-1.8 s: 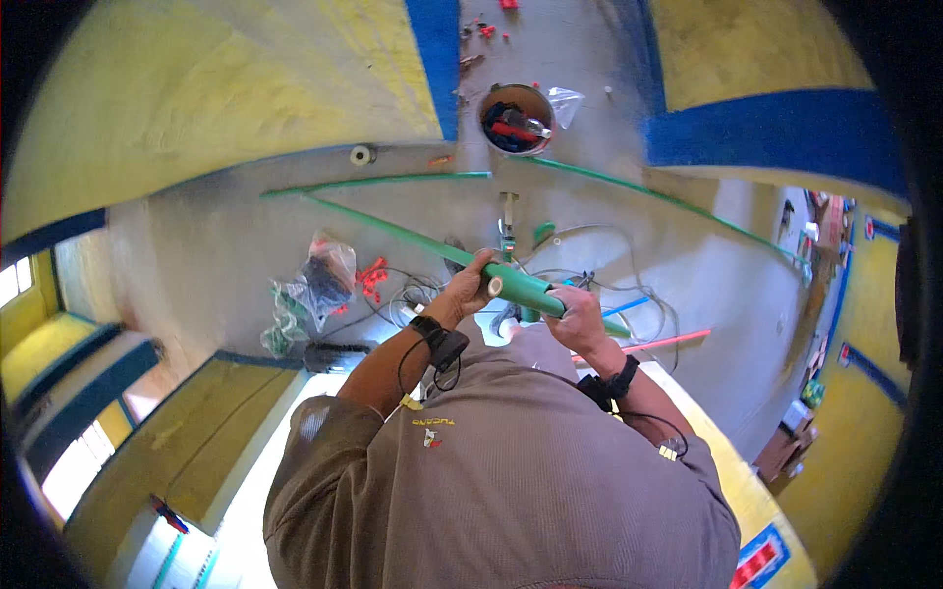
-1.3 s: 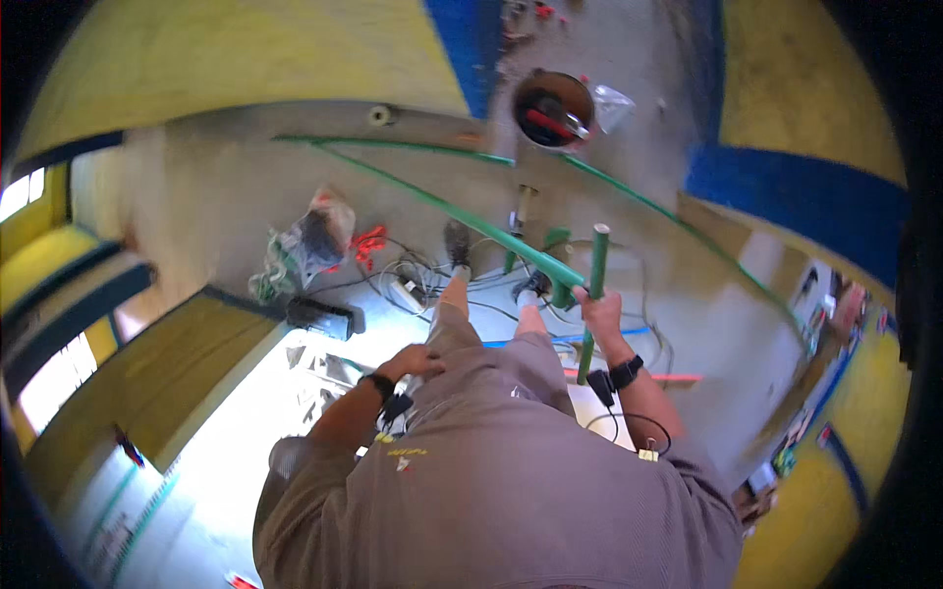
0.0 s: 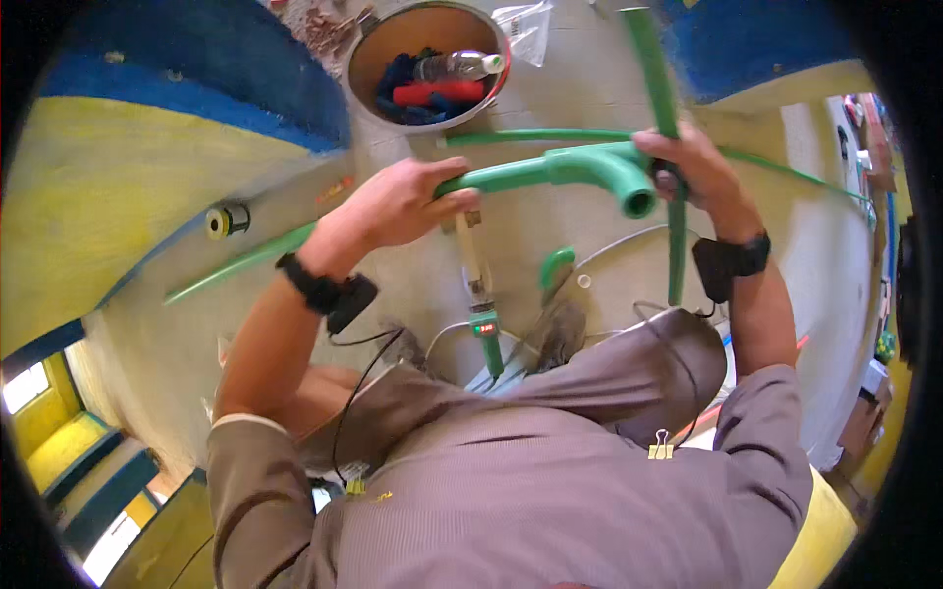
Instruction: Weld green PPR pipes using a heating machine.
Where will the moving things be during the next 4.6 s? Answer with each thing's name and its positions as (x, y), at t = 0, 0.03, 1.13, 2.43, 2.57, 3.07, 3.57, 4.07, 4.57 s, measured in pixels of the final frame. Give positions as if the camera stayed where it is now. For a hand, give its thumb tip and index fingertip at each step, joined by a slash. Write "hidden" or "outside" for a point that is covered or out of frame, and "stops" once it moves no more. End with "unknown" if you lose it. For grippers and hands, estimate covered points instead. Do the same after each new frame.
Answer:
short straight green pipe: (673, 155) (662, 158) (461, 139) (313, 178) (327, 164) (223, 150) (390, 174) (394, 170) (422, 200)
long green pipe with tee fitting: (435, 188) (422, 191) (320, 190) (361, 150) (371, 144) (405, 95) (695, 63) (693, 164) (635, 195)
left hand: (489, 199)/(479, 176) (473, 201)/(464, 176) (385, 183)/(362, 143) (311, 230)/(298, 207) (324, 223)/(313, 197) (244, 173)/(208, 161) (426, 196)/(422, 154) (456, 215)/(455, 170) (469, 224)/(465, 203)
right hand: (639, 133)/(648, 160) (621, 136)/(632, 160) (458, 104)/(451, 156) (612, 6)/(591, 22) (513, 70)/(519, 56) (500, 111)/(506, 65) (708, 48)/(679, 62) (699, 140)/(679, 150) (621, 186)/(628, 209)

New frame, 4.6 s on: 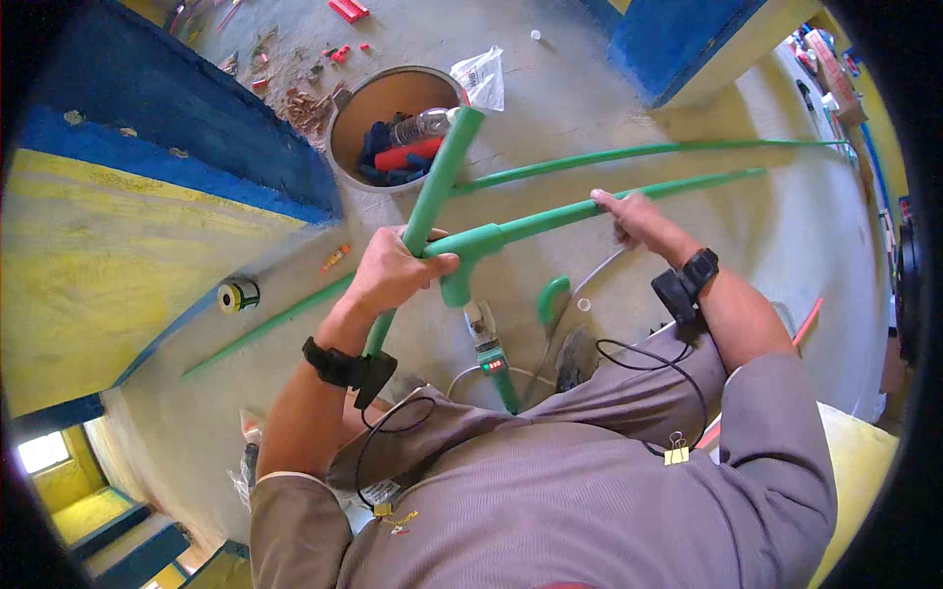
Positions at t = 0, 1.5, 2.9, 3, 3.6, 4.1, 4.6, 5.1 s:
short straight green pipe: (411, 247) (400, 258) (361, 317) (359, 318) (367, 341) (372, 342) stops
long green pipe with tee fitting: (604, 203) (587, 238) (616, 215) (621, 217) (641, 239) (642, 253) stops
left hand: (455, 262)/(450, 244) (409, 278)/(394, 226) (423, 294)/(416, 292) (423, 297)/(416, 293) (430, 327)/(419, 318) (437, 329)/(424, 315) stops
right hand: (593, 201)/(606, 221) (515, 268)/(523, 259) (537, 253)/(545, 243) (538, 255)/(546, 245) (564, 282)/(567, 269) (579, 293)/(583, 279) (580, 290)/(582, 283) (580, 296)/(580, 288)

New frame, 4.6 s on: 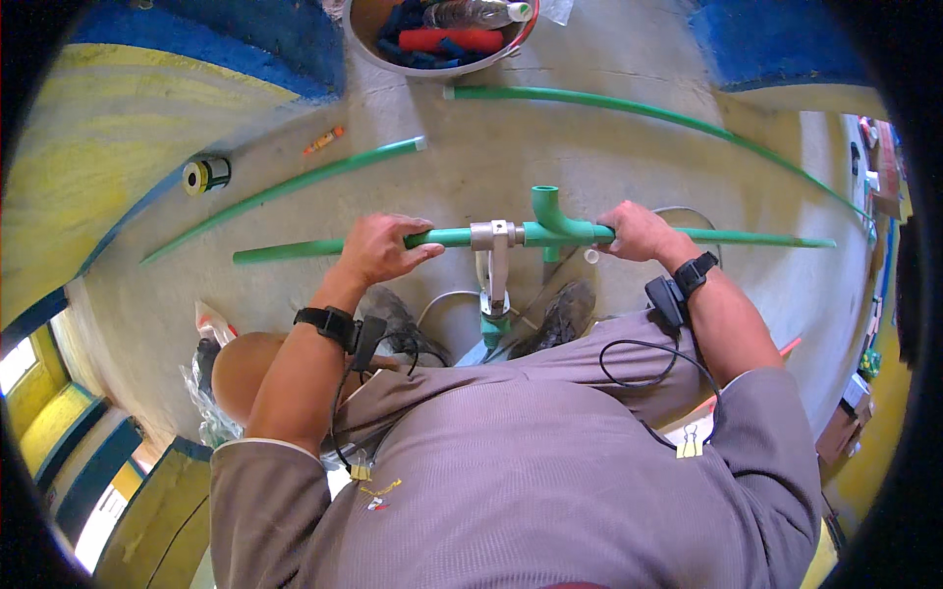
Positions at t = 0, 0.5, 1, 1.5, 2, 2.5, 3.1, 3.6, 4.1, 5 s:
left hand: (437, 251)/(426, 228) (442, 251)/(432, 229) (440, 252)/(430, 229) (442, 252)/(430, 231) (442, 255)/(429, 234) (442, 256)/(432, 231) (447, 254)/(438, 230) (448, 256)/(438, 231) (449, 251)/(433, 227) (440, 258)/(403, 249)

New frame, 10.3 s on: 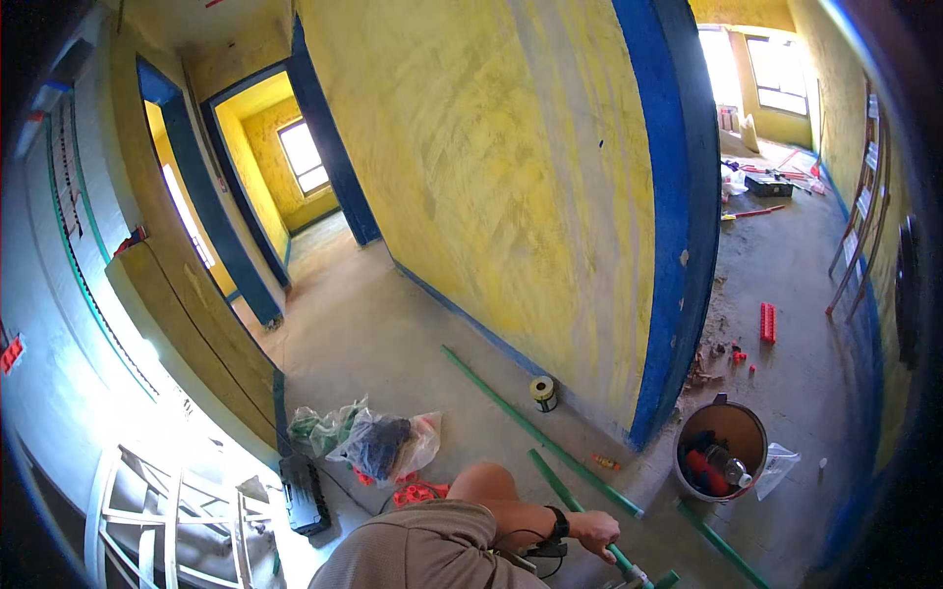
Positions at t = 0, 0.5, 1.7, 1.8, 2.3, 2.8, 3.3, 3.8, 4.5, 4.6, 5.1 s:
long green pipe with tee fitting: (663, 582) (662, 584) outside outside outside stops
green pipe welding machine with metal heating plate: (628, 580) (624, 584) outside outside stops

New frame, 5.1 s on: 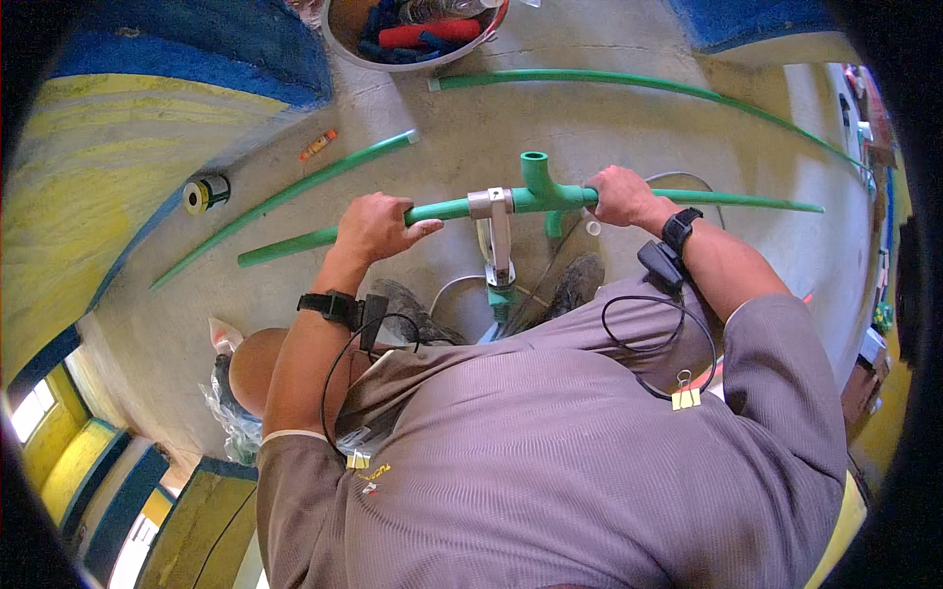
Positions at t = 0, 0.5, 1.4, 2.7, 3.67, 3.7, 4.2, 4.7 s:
short straight green pipe: (357, 228) (357, 228) (358, 227) (357, 188) (328, 180) (330, 172) (315, 329) (369, 340)
long green pipe with tee fitting: (663, 194) (661, 196) (664, 192) (588, 276) (578, 288) (577, 284) (680, 289) (675, 302)
green pipe welding machine with metal heating plate: (498, 261) (499, 260) (499, 263) (490, 231) stops
left hand: (437, 229)/(401, 225) (438, 228)/(403, 226) (435, 225)/(404, 219) (428, 174)/(406, 174) (386, 155)/(364, 148) (381, 151)/(359, 145) (377, 325)/(363, 291) (412, 351)/(404, 310)
right hand: (599, 208)/(595, 204) (598, 208)/(598, 204) (592, 202)/(594, 199) (516, 301)/(502, 287) (506, 295)/(489, 279) (508, 295)/(490, 279) (644, 312)/(650, 283) (628, 326)/(641, 295)

